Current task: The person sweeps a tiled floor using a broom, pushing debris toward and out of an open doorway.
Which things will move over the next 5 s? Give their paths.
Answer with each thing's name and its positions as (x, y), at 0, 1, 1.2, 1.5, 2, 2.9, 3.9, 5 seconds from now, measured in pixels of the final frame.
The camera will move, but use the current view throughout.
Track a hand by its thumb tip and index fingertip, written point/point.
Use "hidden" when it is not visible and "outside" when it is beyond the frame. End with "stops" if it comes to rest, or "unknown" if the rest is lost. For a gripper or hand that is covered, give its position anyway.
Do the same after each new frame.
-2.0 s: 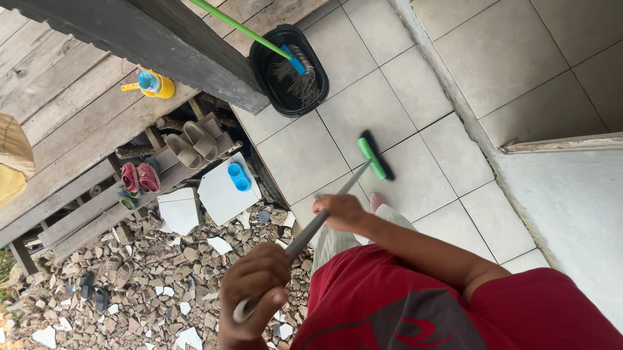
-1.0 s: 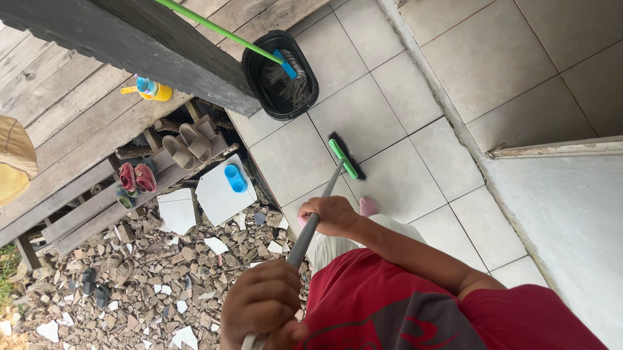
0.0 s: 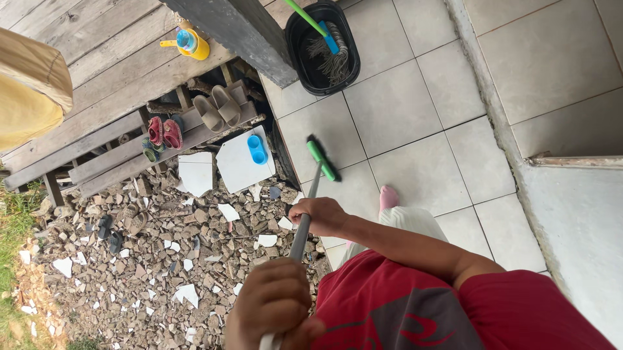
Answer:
green broom with grey handle: (312, 192) (284, 227) (317, 223) (390, 199) (295, 238) (361, 245) (340, 284) (332, 285)
left hand: (322, 323)/(297, 318) outside/(257, 347) outside (331, 278)/(327, 281) outside outside outside outside
right hand: (295, 219)/(295, 220) (275, 242)/(275, 240) (300, 241)/(301, 240) (370, 206)/(368, 206) (285, 250)/(284, 250) (337, 250)/(334, 249) (320, 289)/(320, 286) (312, 286)/(313, 283)

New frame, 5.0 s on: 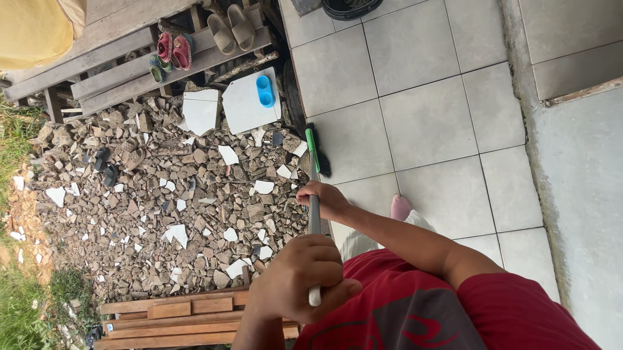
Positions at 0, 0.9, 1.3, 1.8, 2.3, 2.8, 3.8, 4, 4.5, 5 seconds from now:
green broom with grey handle: (314, 179) (316, 188) (402, 161) (398, 172) (445, 187) (411, 220) (330, 291) (370, 290) (382, 269) (342, 279)
left hand: (357, 293)/(324, 295) (342, 291)/(308, 295) (333, 280)/(305, 277) (342, 245)/(323, 253) (371, 289)/(347, 286) outside/(333, 335) outside outside outside outside
right hand: (297, 201)/(299, 200) (299, 212)/(300, 211) (370, 186)/(371, 186) (364, 189)/(363, 187) (405, 206)/(404, 205) (376, 222)/(374, 221) (308, 282)/(307, 280) (343, 282)/(343, 281) (355, 263)/(354, 259) (321, 276)/(319, 275)

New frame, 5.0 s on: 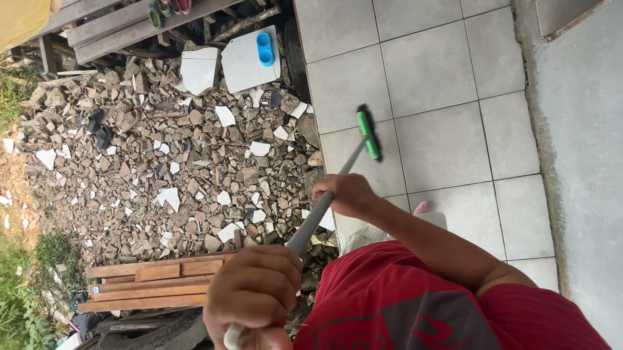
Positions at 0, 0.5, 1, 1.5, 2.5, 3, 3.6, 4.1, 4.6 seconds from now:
green broom with grey handle: (345, 170) (400, 178) (301, 195) (404, 187) (410, 177) (317, 186) (371, 177) (404, 66) (563, 9)
left hand: (289, 343)/(274, 319) (337, 239)/(317, 245) (322, 295)/(278, 288) (336, 238)/(320, 251) (348, 242)/(328, 254) (313, 324)/(276, 312) (317, 272)/(288, 271) (390, 193)/(350, 164) (530, 35)/outside
right hand: (320, 197)/(318, 198) (370, 195)/(370, 194) (291, 200)/(294, 199) (377, 200)/(376, 200) (380, 192)/(378, 192) (291, 208)/(291, 206) (337, 195)/(334, 194) (347, 90)/(346, 90) (477, 25)/(479, 26)

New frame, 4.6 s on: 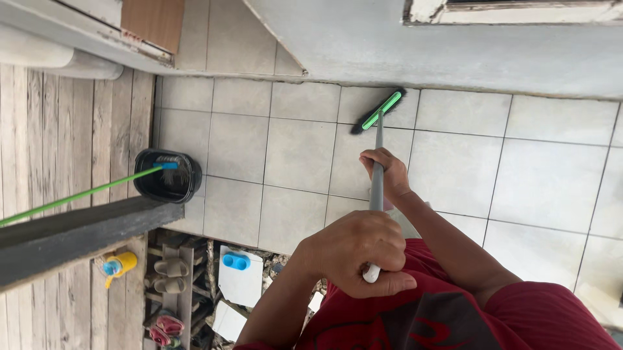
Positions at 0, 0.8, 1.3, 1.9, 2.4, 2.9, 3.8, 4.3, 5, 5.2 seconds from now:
green broom with grey handle: (379, 145) (401, 166) (361, 55) (401, 179) (361, 78) (390, 182) (355, 131) (335, 87) (376, 158) (378, 158)
left hand: (414, 288)/(366, 272) (389, 150)/(371, 153) (380, 123)/(354, 115) (397, 162)/(380, 161) (389, 149)/(370, 139) (387, 159)/(377, 166) (346, 127)/(321, 126) (318, 137)/(285, 134) (364, 117)/(354, 129) (347, 122)/(343, 132)
right hand: (361, 160)/(362, 157) (399, 178)/(399, 176) (337, 87)/(337, 85) (389, 196)/(387, 192) (334, 101)/(334, 102) (382, 201)/(378, 197) (348, 147)/(349, 149) (320, 125)/(322, 125) (376, 182)/(375, 177) (381, 185)/(377, 182)

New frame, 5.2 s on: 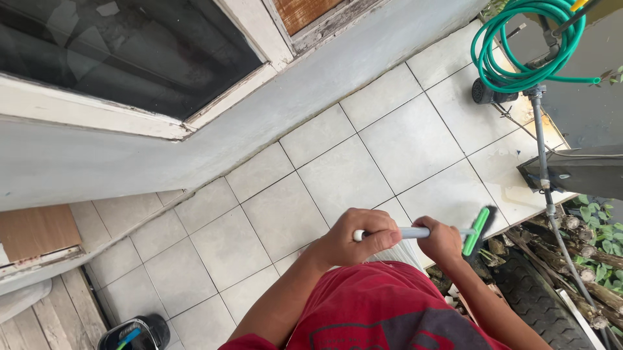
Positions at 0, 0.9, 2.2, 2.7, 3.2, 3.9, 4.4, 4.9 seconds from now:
green broom with grey handle: (423, 232) (394, 161) (381, 227) (617, 136) (531, 108) (480, 216) (512, 116) (430, 258)
left hand: (396, 241)/(390, 247) (336, 262)/(338, 275) outside outside/(620, 312) (595, 251)/(594, 279) outside (606, 257)/(609, 285) (584, 333)/outside
right hand: (420, 235)/(416, 230) (363, 167)/(357, 165) (367, 224)/(365, 221) (556, 145)/(554, 143) (494, 135)/(489, 133) (490, 231)/(488, 230) (512, 140)/(510, 140) (448, 257)/(445, 257)

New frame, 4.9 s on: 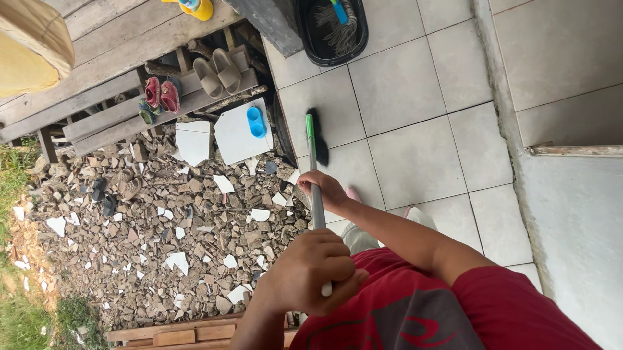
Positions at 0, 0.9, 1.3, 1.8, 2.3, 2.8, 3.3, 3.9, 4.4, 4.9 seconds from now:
green broom with grey handle: (313, 167) (296, 166) (293, 130) (420, 82) (353, 84) (467, 114) outside outside (404, 13) (363, 69)
left hand: (362, 276)/(333, 283) (257, 271)/(220, 275) (291, 273)/(255, 266) (373, 132)/(361, 144) (379, 169)/(353, 171) (481, 67)/(446, 84) outside outside (465, 44)/(446, 58) (399, 110)/(353, 135)
right hand: (300, 185)/(299, 183) (286, 189)/(284, 187) (289, 169)/(290, 170) (394, 122)/(392, 122) (335, 141)/(334, 143) (451, 143)/(451, 137) (420, 4)/(422, 0) (382, 24)/(377, 21) (399, 78)/(394, 79) (357, 128)/(353, 131)

